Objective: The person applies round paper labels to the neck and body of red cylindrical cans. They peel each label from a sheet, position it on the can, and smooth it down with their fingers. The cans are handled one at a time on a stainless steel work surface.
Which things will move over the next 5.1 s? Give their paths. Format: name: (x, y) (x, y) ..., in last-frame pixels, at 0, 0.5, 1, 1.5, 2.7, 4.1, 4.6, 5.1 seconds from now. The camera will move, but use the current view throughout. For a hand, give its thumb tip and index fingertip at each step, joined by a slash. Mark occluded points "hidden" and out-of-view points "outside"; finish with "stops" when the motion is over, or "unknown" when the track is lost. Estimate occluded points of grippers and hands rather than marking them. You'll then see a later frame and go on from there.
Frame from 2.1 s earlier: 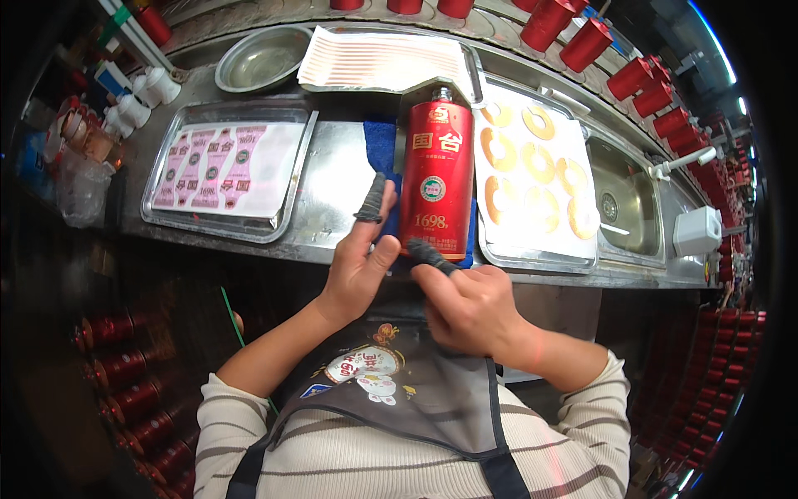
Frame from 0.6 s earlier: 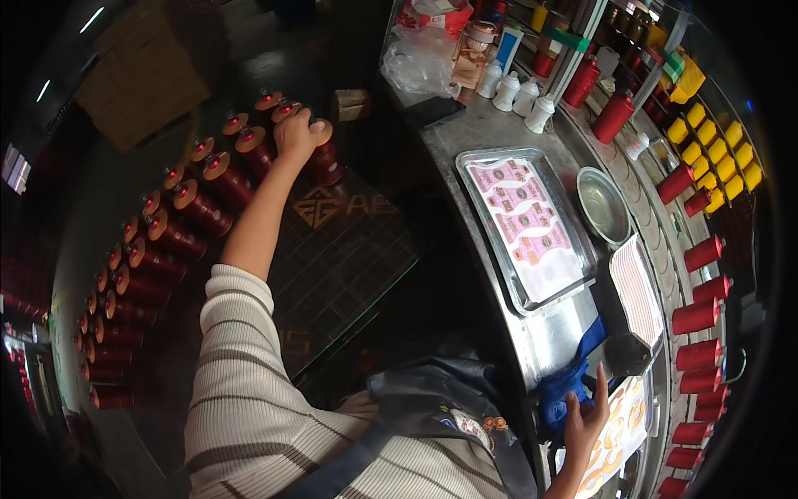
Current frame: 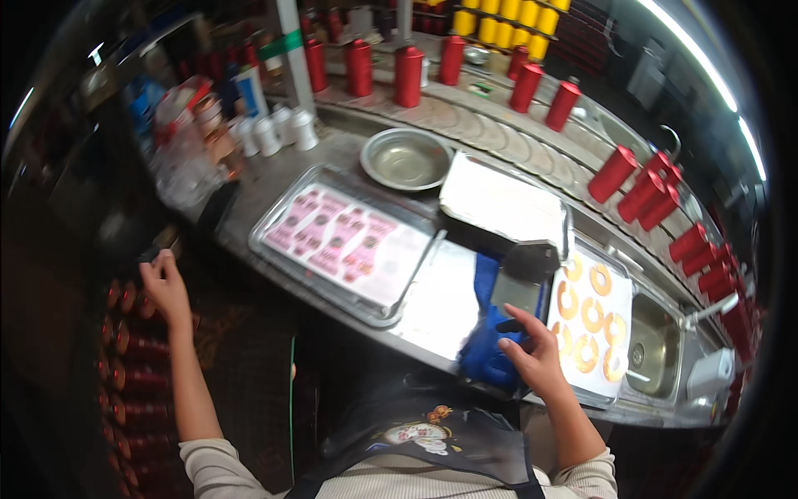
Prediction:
plain red cylindrical bottle: (408, 77) (435, 89) (445, 103) (424, 295) (472, 294) (485, 296) stops
gold ring-shaped label: (600, 278) (600, 278) (600, 278) (600, 278) (593, 301) (503, 279) stops
dark blue scraper card: hidden (560, 392) (554, 382) (569, 392) (599, 353) (530, 329) (523, 342) (524, 340)
left hand: (169, 250)/(165, 250) (453, 75)/(425, 49) (474, 96)/(447, 63) (464, 320)/(478, 247) (486, 334)/(455, 257) (481, 292)/(468, 248) (486, 293)/(467, 248) unknown
right hand: (498, 344)/(504, 308) (563, 350)/(569, 331) (555, 344)/(560, 326) (569, 347)/(573, 332) (602, 303)/(601, 295) (530, 269)/(539, 243) (514, 291)/(537, 247) (515, 288)/(537, 244)

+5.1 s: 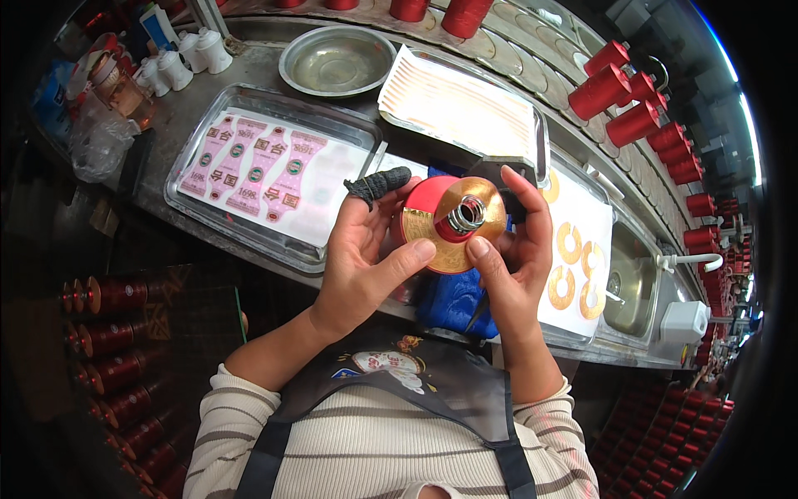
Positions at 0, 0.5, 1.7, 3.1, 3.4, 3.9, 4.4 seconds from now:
gold ring-shaped label: (456, 226) (455, 226) (454, 227) (435, 206) (429, 206) (433, 212) (435, 211)
dark blue scraper card: (479, 309) (480, 308) (475, 308) (493, 280) (486, 262) (481, 294) (481, 295)
right hand: (472, 238)/(508, 173) (475, 240)/(507, 171) (466, 241)/(501, 172) (474, 210)/(479, 153) (469, 193)/(476, 142) (465, 234)/(487, 165) (460, 235)/(489, 164)

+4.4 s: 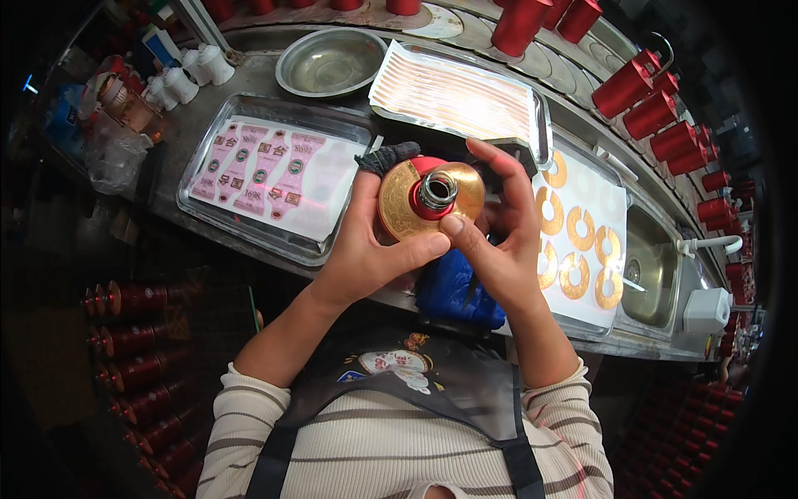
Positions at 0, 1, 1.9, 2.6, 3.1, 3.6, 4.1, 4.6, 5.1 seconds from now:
plain red cylindrical bottle: (421, 206) (422, 216) (422, 225) (421, 225) (420, 222) (422, 225) (416, 225) stops
gold ring-shaped label: (429, 200) (424, 212) (422, 222) (421, 222) (423, 220) (426, 222) (417, 223) stops
dark blue scraper card: (474, 282) (474, 284) (480, 262) (479, 262) (466, 301) stops
left hand: (439, 232)/(411, 180) (428, 277)/(417, 161) (405, 237)/(426, 172) (404, 248)/(424, 174) (406, 245)/(429, 171) (413, 247)/(428, 171) (415, 251)/(420, 177) (411, 252)/(418, 175) (420, 248)/(417, 175)
right hand: (448, 220)/(475, 146) (452, 214)/(468, 154) (432, 249)/(453, 189) (434, 246)/(453, 187) (434, 240)/(453, 188) (425, 250)/(453, 185) (428, 247)/(445, 187) (436, 235)/(438, 188) (435, 229)/(436, 188)

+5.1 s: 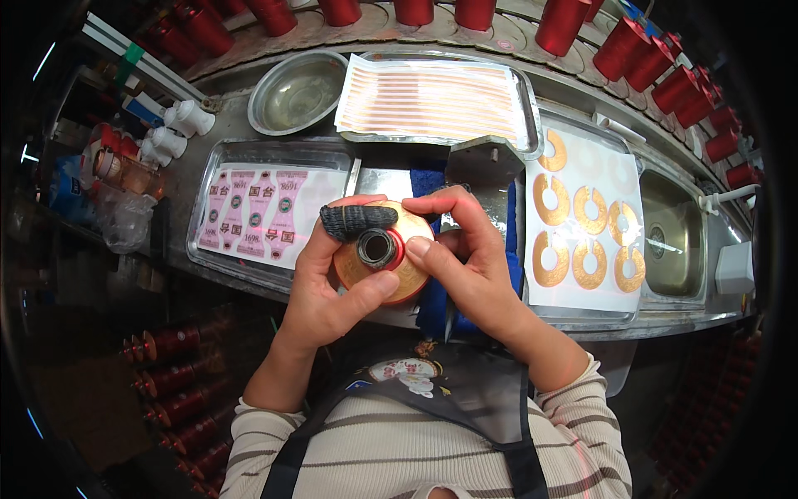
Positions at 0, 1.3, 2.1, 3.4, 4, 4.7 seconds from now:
plain red cylindrical bottle: (384, 254) (383, 254) (385, 253) (397, 250) (409, 236) (406, 237)
gold ring-shaped label: (383, 253) (382, 253) (383, 250) (401, 246) (417, 226) (412, 229)
dark blue scraper card: (450, 322) (456, 323) (494, 250) (453, 261) (444, 259) (426, 277)
left hand: (392, 280)/(379, 205) (395, 279)/(379, 202) (395, 295)/(379, 206) (414, 303)/(382, 203) (440, 278)/(382, 187) (446, 264)/(369, 207)
right hand: (410, 254)/(407, 211) (410, 260)/(407, 212) (500, 221)/(487, 200) (468, 277)/(436, 259) (456, 273)/(430, 265) (440, 284)/(404, 274)

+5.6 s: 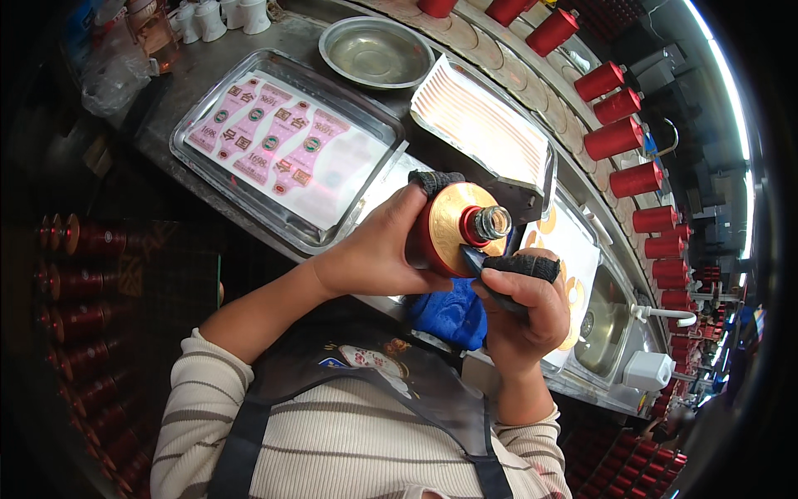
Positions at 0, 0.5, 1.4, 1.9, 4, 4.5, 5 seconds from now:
plain red cylindrical bottle: (451, 230) (446, 227) (453, 227) (463, 224) (434, 209) (432, 222) (427, 215)
gold ring-shaped label: (468, 228) (466, 226) (472, 222) (473, 217) (438, 209) (436, 222) (429, 214)
dark blue scraper card: (491, 277) (492, 271) (496, 274) (476, 270) (501, 157) (487, 134) (508, 181)
left hand: (456, 290)/(444, 183) (460, 292)/(445, 174) (450, 284)/(457, 173) (464, 272)/(444, 195) (414, 271)/(431, 161) (418, 277)/(427, 170) (416, 271)/(420, 167)
right hand: (473, 283)/(486, 270) (470, 280)/(485, 263) (473, 275)/(490, 261) (463, 295)/(462, 274) (486, 153)/(496, 140) (462, 139)/(472, 129) (492, 170)/(502, 162)

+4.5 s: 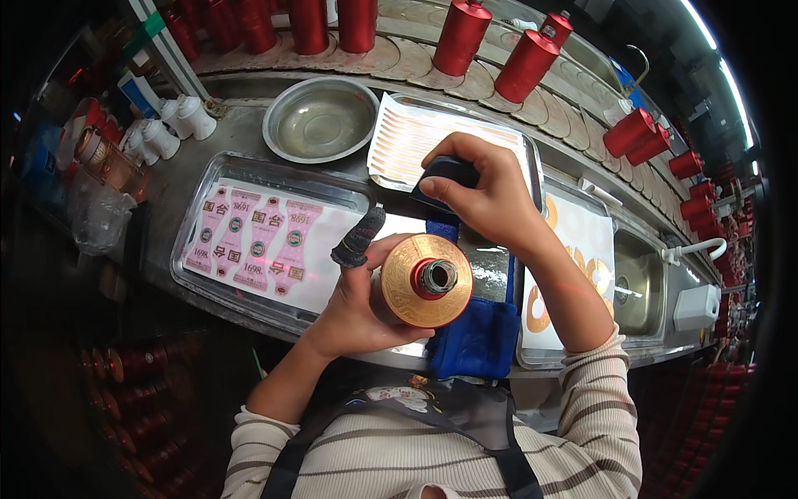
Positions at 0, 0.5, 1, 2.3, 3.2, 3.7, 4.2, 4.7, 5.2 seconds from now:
plain red cylindrical bottle: (423, 282) (417, 277) (420, 251) (443, 258) (442, 266) (431, 248) (481, 313) (484, 304) (491, 298)
gold ring-shaped label: (426, 281) (418, 274) (424, 243) (456, 247) (452, 257) (433, 234) hidden hidden hidden
dark blue scraper card: (443, 183) (481, 220) (465, 319) (481, 347) (500, 333) hidden hidden hidden hidden
left hand: (427, 334)/(401, 235) (424, 330)/(394, 234) (443, 293)/(393, 228) (466, 293)/(424, 225) (459, 308)/(424, 233) (457, 291)/(422, 234) (515, 302)/(462, 257) (523, 289)/(466, 255) (520, 302)/(463, 235)
right hand: (418, 201)/(427, 182) (460, 217)/(470, 201) (458, 322)/(450, 318) (482, 301)/(484, 272) (492, 285)/(484, 260) (426, 367)/(411, 358) (475, 378)/(512, 319) (480, 372)/(518, 309) (493, 364)/(519, 301)

